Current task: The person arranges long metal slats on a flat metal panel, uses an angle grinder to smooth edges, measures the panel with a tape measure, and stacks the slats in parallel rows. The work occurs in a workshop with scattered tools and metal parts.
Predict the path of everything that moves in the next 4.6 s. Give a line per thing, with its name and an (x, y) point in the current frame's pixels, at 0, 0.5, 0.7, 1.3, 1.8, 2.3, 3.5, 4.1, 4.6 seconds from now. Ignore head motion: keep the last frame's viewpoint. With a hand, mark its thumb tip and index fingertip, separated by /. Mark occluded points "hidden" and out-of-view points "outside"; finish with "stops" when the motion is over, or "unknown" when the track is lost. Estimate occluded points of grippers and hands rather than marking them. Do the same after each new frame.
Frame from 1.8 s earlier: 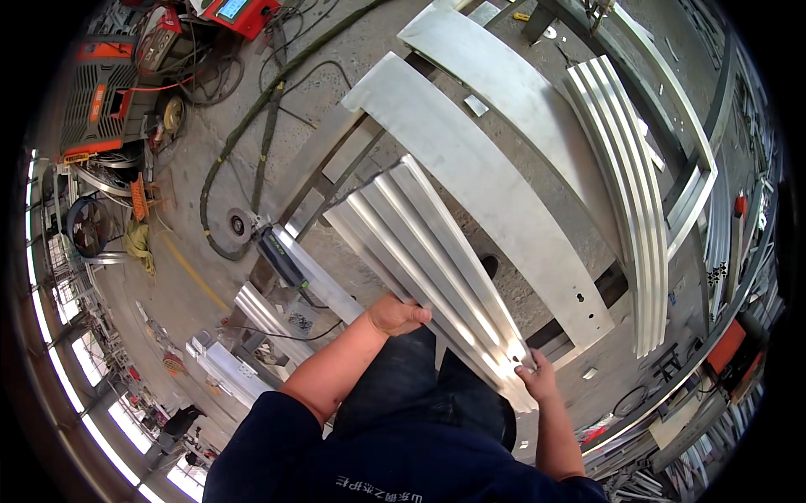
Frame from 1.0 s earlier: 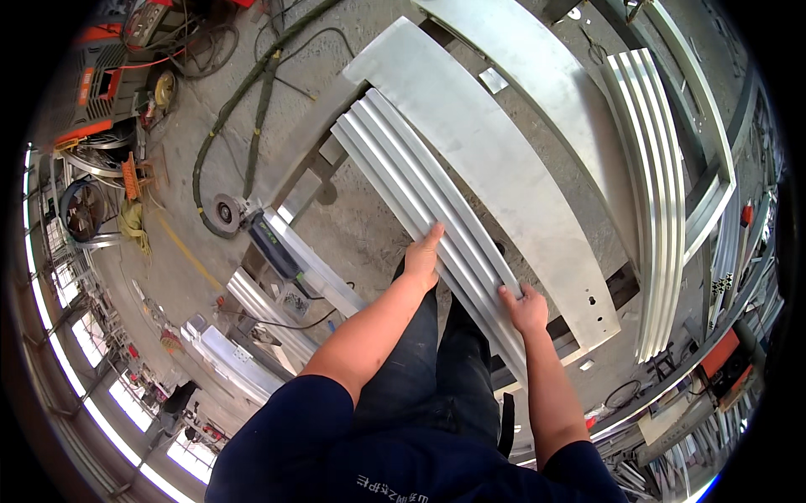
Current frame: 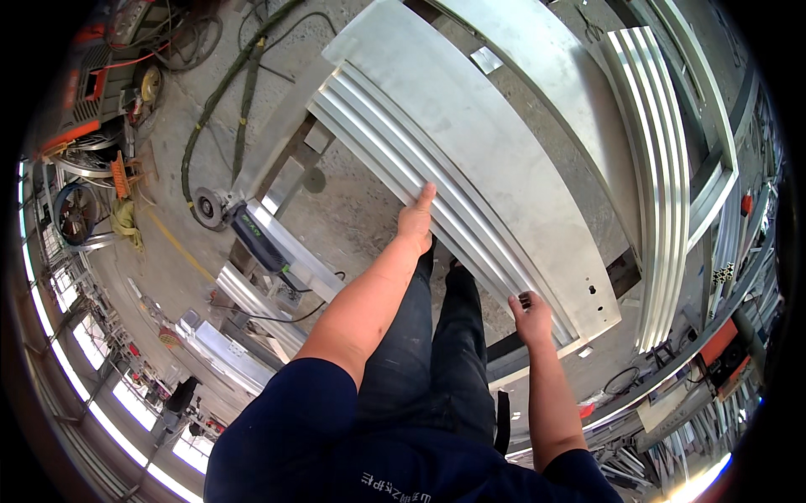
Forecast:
ribbed aluminium slat: (446, 186) (452, 211) (465, 238) (475, 248) (475, 229) stops
ribbed aluminium slat: (662, 179) (662, 179) (662, 179) (662, 179) (662, 179) (663, 182) (594, 244) (538, 266) (462, 302)
left hand: (429, 184)/(430, 191) (421, 185)/(421, 191) (411, 177)/(408, 182) (411, 171)/(403, 180) (417, 214)/(387, 228) (396, 283)/(376, 278) (268, 420)/(275, 418) (292, 429)/(296, 427) (304, 392)/(309, 396)
right hand: (512, 299)/(520, 300) (509, 302)/(492, 314) (515, 299)/(491, 306) (512, 297)/(491, 298) (565, 302)/(576, 293) (644, 270)/(677, 238) (587, 352)/(616, 285) (566, 377)/(590, 310) (500, 410)/(553, 342)

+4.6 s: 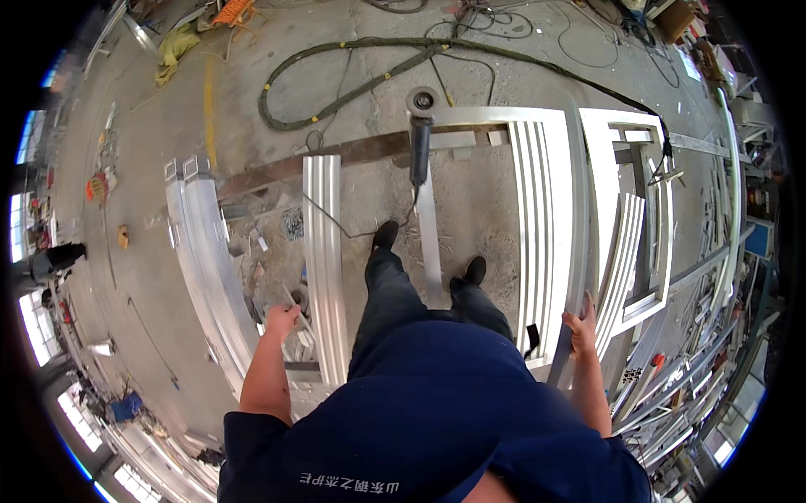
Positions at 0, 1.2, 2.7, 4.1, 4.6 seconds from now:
ribbed aluminium slat: (578, 239) (500, 384) (537, 266) (516, 268) (522, 242)
ribbed aluminium slat: (620, 277) (620, 277) (620, 277) (620, 277) (606, 321)
left hand: (298, 307)/(295, 315) (397, 76)/(391, 71) (487, 241)/(488, 244) (475, 219)/(464, 227) (457, 247)/(448, 245)
right hand: (565, 317)/(586, 293) (404, 416)/(451, 424) (491, 329)/(510, 327) (509, 331)/(525, 335) (587, 337)/(597, 337)

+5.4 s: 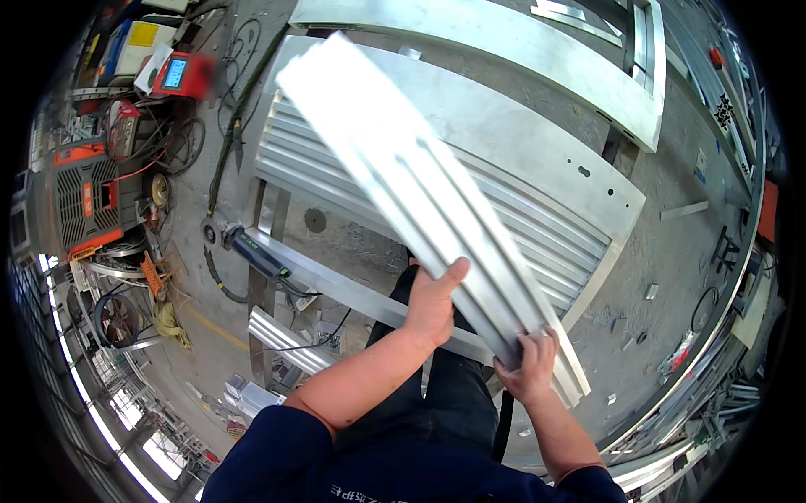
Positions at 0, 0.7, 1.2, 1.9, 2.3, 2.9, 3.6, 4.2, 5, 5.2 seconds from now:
ribbed aluminium slat: (428, 201) (363, 277) (366, 272) (402, 268) (421, 270) (427, 273) (417, 263) (414, 261) (403, 264) (396, 263)
left hand: (460, 262)/(458, 245) (385, 281)/(395, 273) (383, 269)/(391, 266) (381, 264)/(386, 263) (375, 257)/(378, 254) (367, 256)/(380, 254) (377, 268)/(354, 262) (380, 280)/(354, 274) (390, 284)/(360, 274) (398, 285)/(365, 276)
right hand: (502, 361)/(520, 337) (482, 340)/(503, 310) (479, 323)/(499, 295) (491, 318)/(506, 296) (485, 315)/(499, 300) (569, 288)/(580, 296) (559, 287)/(574, 266) (572, 262)/(586, 240) (572, 258)/(580, 231) (536, 262)/(550, 222)

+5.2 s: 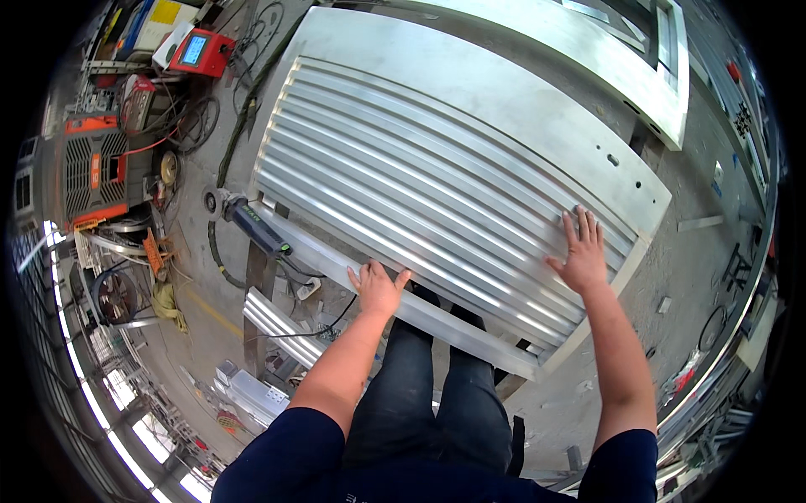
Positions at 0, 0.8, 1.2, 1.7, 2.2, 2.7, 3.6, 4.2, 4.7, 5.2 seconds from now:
ribbed aluminium slat: (408, 248) (418, 232) stops
left hand: (408, 273)/(373, 261) (421, 270)/(387, 261) (394, 289)/(374, 268) (354, 331)/(346, 318) (379, 388)/(370, 381) (373, 407)/(373, 412) (316, 385)/(320, 386) (328, 355)/(322, 349) (314, 286)/(307, 278) (373, 287)/(364, 266)
right hand: (558, 255)/(573, 214) (523, 257)/(548, 214) (502, 275)/(521, 234) (517, 369)/(524, 365) (543, 354)/(548, 351) (569, 338)/(572, 336) (516, 351)/(527, 345) (560, 376)/(563, 372) (458, 439)/(454, 440) (384, 423)/(376, 419)

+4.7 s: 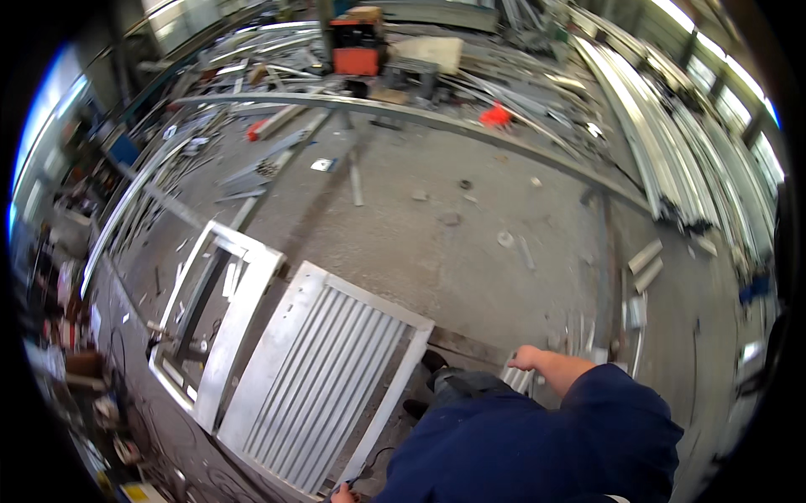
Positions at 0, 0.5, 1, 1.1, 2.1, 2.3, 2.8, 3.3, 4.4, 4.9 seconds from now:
red tape measure: hidden (593, 373) (593, 373) (589, 373) (529, 373) (434, 398) (353, 429) (326, 428) (271, 454) (283, 461)
left hand: (350, 469)/(352, 473) (326, 434)/(323, 438) (318, 421)/(311, 422) (316, 433)/(310, 437) (394, 452)/(385, 452) (401, 424)/(401, 418) (361, 433)/(361, 435) (337, 482)/(338, 482) (329, 493)/outside (328, 490)/(342, 500)
right hand: (504, 365)/(516, 365) (511, 426)/(516, 431) (571, 390)/(590, 384) (580, 381)/(595, 370) (524, 369)/(525, 366) (441, 395)/(438, 387) (354, 441)/(359, 430) (343, 419)/(342, 416) (274, 454)/(275, 450) (286, 461)/(286, 457)

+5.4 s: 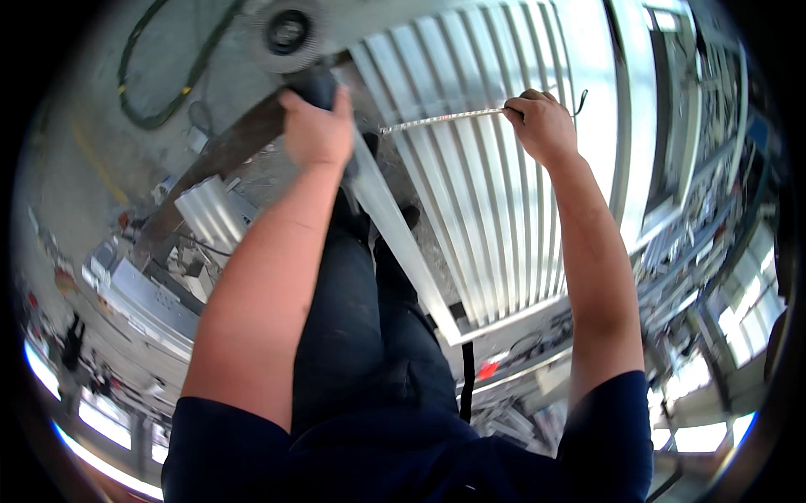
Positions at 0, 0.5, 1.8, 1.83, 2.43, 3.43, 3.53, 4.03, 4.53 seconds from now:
ribbed aluminium slat: (224, 233) (224, 233) (224, 233) (224, 233) (224, 233) (224, 233) (224, 233) (268, 284) (249, 343)
red tape measure: (519, 111) (539, 306) hidden hidden hidden (482, 343) (474, 351) (506, 267) (479, 303)
left hand: (343, 89)/(293, 98) (326, 108)/(260, 95) (459, 314)/(450, 309) (458, 312)/(449, 307) (458, 311)/(450, 304) (456, 315)/(461, 304) (438, 310)/(446, 293) (282, 307)/(272, 308) (278, 356)/(277, 363)
right hand: (511, 112)/(511, 113) (532, 302)/(529, 301) (508, 288)/(508, 287) (508, 284)/(507, 283) (507, 306)/(507, 299) (462, 330)/(457, 322) (456, 329)/(454, 317) (509, 244)/(525, 234) (375, 293)/(378, 274)

